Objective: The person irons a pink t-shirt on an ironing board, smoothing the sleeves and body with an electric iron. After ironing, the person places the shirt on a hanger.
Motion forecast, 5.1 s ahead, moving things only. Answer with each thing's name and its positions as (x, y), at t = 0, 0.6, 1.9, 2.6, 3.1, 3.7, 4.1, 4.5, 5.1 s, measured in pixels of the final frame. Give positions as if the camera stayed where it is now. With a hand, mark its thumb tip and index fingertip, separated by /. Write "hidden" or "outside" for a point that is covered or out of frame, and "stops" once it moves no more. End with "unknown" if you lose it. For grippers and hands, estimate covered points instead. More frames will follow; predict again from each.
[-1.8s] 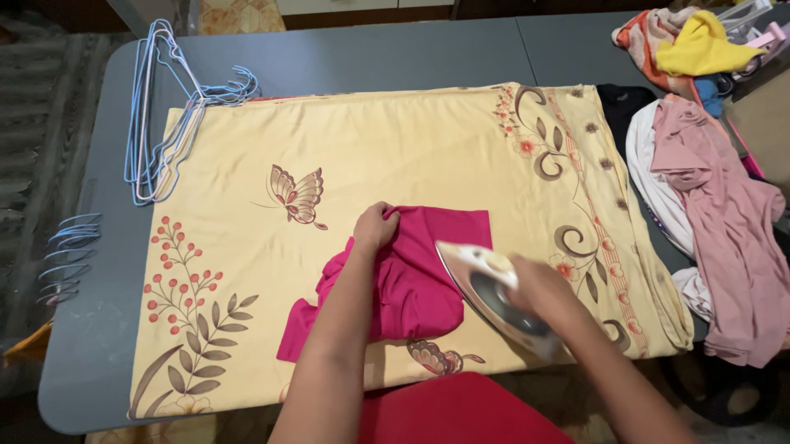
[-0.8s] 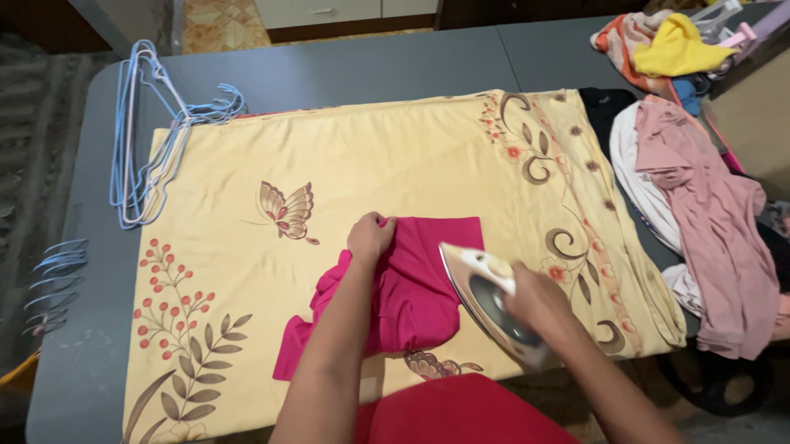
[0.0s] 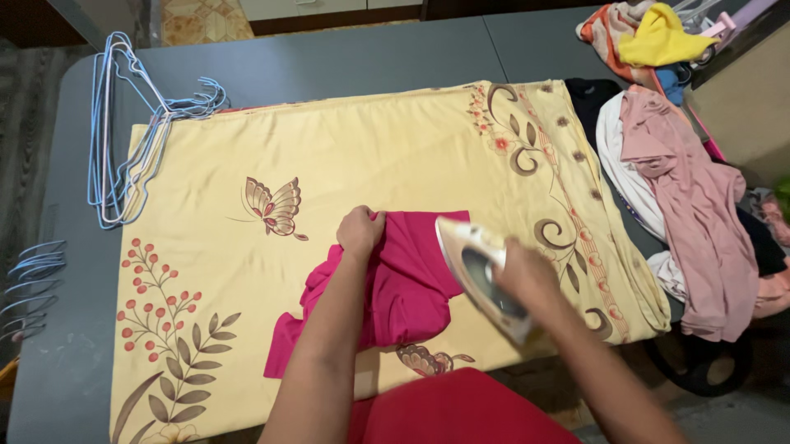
pink t-shirt: (390, 281) (393, 281) (399, 283) (347, 313) (307, 249) (331, 255) (342, 247) (339, 256) (344, 257)
white electric iron: (484, 276) (495, 272) (566, 209) stops
left hand: (383, 213)/(372, 221) (383, 213)/(372, 223) (380, 232)/(385, 226) (275, 391)/(286, 383) (176, 240)/(195, 216) (199, 319)/(224, 305) (279, 298)/(275, 287) (277, 334)/(274, 314) (300, 320)/(305, 302)
right hand: (497, 269)/(508, 258) (503, 260)/(514, 245) (514, 277)/(530, 267) (373, 268)/(382, 243) (380, 162)/(367, 155) (476, 231)/(466, 218) (374, 255)/(374, 234) (350, 256)/(360, 240) (343, 262)/(354, 232)

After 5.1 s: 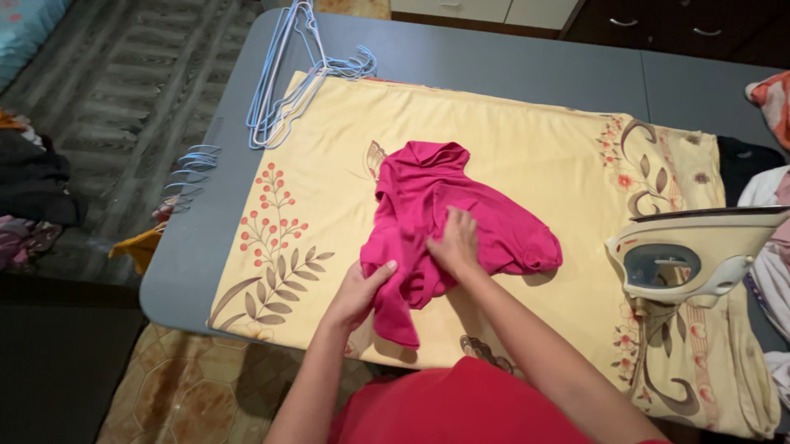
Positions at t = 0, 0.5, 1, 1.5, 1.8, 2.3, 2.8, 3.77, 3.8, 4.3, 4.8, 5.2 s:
pink t-shirt: (438, 228) (430, 238) (470, 259) (479, 190) (462, 99) (422, 198) (414, 240) (424, 248) (422, 248) (428, 253) (423, 240) (426, 242)
left hand: (393, 264)/(397, 253) (338, 254)/(348, 249) (378, 251)/(398, 255) (407, 120)/(424, 121) (319, 63)/(350, 62) (347, 257)/(297, 234) (306, 311)/(280, 285) (329, 180)/(317, 168) (333, 174)/(322, 164) (335, 142)/(331, 142) (464, 243)/(466, 213) (361, 259)/(336, 229)
right hand: (430, 236)/(450, 213) (540, 242)/(530, 232) (596, 333)/(584, 329) (562, 168)/(541, 168) (612, 141)/(617, 119) (554, 266)/(567, 258) (563, 317)/(577, 303) (546, 216)/(560, 205) (546, 208)/(560, 198) (556, 179)/(563, 180) (466, 234)/(474, 210) (536, 307)/(565, 283)

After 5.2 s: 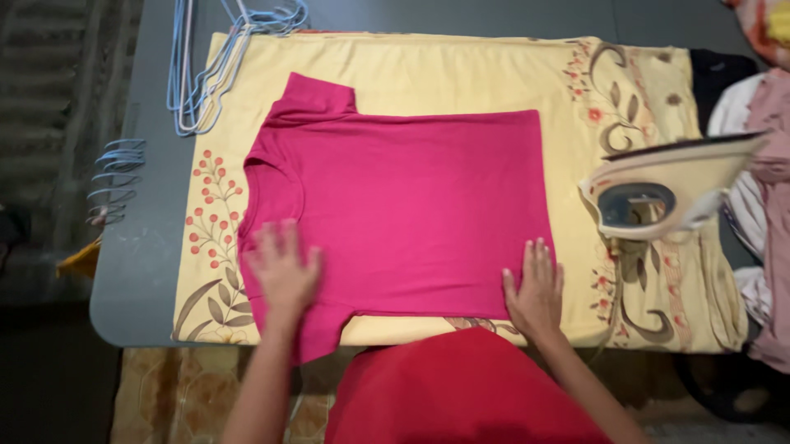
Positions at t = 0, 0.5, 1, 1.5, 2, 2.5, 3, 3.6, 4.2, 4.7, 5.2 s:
pink t-shirt: (389, 212) (389, 212) (389, 212) (389, 212) (388, 206) (388, 208) (374, 205) (369, 200) (368, 213) stops
white electric iron: (660, 191) (657, 191) (540, 219) (414, 278) (273, 281) (256, 284) (370, 262) (290, 246) (321, 232) (281, 160) (302, 158)
left hand: (318, 248)/(285, 220) (420, 256)/(390, 217) (400, 247)/(377, 213) (266, 288)/(242, 275) (248, 319)/(250, 324) (244, 321)/(247, 325) (231, 277)/(221, 280) (230, 274)/(219, 280) (238, 237)/(193, 227) stops
right hand: (504, 270)/(531, 240) (619, 229)/(663, 220) (564, 235)/(577, 219) (425, 275)/(418, 253) (275, 266)/(270, 250) (258, 264)/(255, 252) (375, 247)/(382, 232) (293, 226)/(293, 209) (331, 221)/(331, 197) (283, 138)/(285, 121) (307, 141)/(313, 124)

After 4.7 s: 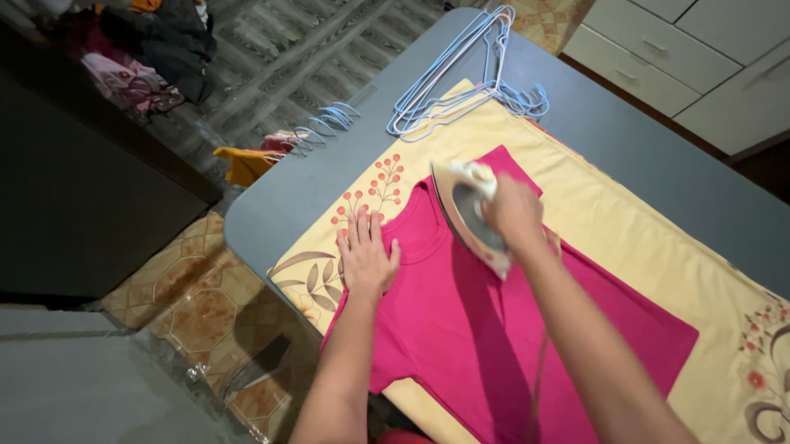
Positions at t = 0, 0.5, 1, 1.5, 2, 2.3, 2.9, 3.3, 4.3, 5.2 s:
white electric iron: (472, 216) (489, 227) (521, 293) (484, 325) (481, 440) (452, 381) (451, 376) outside outside (587, 380)
left hand: (394, 240)/(371, 209) (392, 240)/(368, 209) (391, 240)/(369, 210) (392, 241)/(369, 208) (395, 241)/(373, 207) (397, 244)/(376, 208) (399, 243)/(380, 208) (397, 246)/(379, 210) (475, 279)/(470, 242) (472, 282)/(470, 244)
right hand: (487, 201)/(500, 190) (504, 219)/(519, 209) (541, 290)/(555, 276) (497, 324)/(508, 312) outside/(511, 426) (471, 392)/(479, 376) (471, 386)/(481, 374) outside outside (597, 387)/(611, 367)

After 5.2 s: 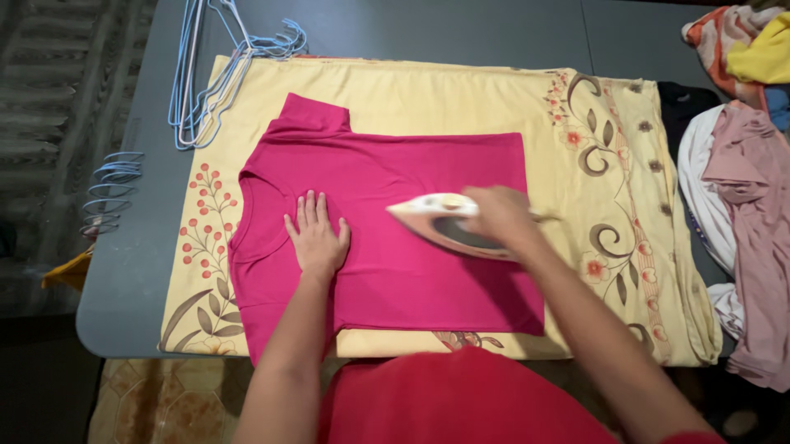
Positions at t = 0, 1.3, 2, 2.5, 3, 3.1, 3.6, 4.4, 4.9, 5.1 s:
white electric iron: (457, 224) (498, 152) (488, 162) (409, 151) (412, 157) (451, 162) (500, 224) (516, 223) (456, 214) (402, 166)
left hand: (342, 222)/(318, 195) (391, 165)/(363, 132) (342, 187)/(314, 162) (338, 193)/(310, 167) (336, 193)/(309, 166) (336, 193)/(309, 167) (337, 202)/(312, 174) (335, 214)/(310, 188) stops
right hand: (465, 223)/(465, 203) (508, 148)/(514, 132) (497, 157)/(499, 137) (418, 141)/(420, 129) (421, 142)/(423, 132) (464, 148)/(465, 138) (518, 221)/(526, 203) (530, 216)/(544, 201) (461, 202)/(471, 190) (411, 148)/(412, 139)

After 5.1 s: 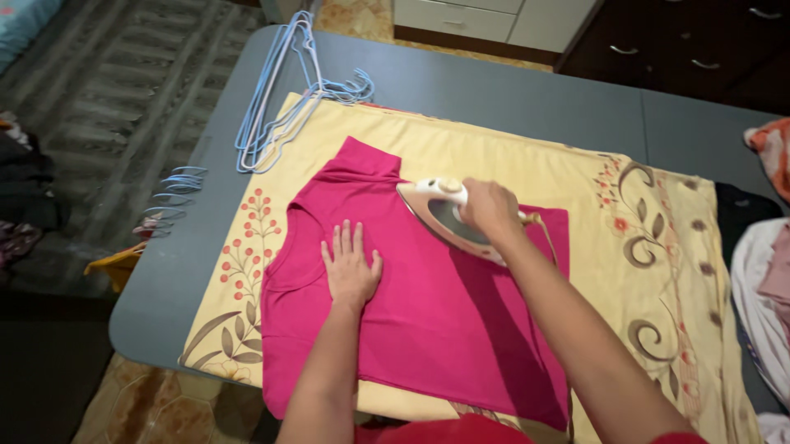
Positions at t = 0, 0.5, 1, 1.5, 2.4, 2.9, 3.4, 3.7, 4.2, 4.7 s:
white electric iron: (452, 218) (556, 256) (359, 205) (441, 323) (440, 319) (550, 380) (525, 288) (564, 312) (505, 295) (545, 397)
left hand: (375, 253)/(356, 224) (374, 250)/(355, 220) (366, 266)/(341, 236) (317, 290)/(292, 271) (370, 250)/(362, 236) (416, 273)/(403, 240) (416, 273)/(404, 239) (415, 273)/(404, 239) (413, 271)/(404, 240) (408, 270)/(404, 241)
right hand: (464, 203)/(466, 195) (565, 246)/(569, 232) (372, 193)/(370, 181) (447, 320)/(452, 302) (447, 316)/(456, 303) (566, 369)/(582, 367) (543, 281)/(549, 268) (589, 310)/(597, 296) (513, 292)/(519, 271) (563, 400)/(563, 386)

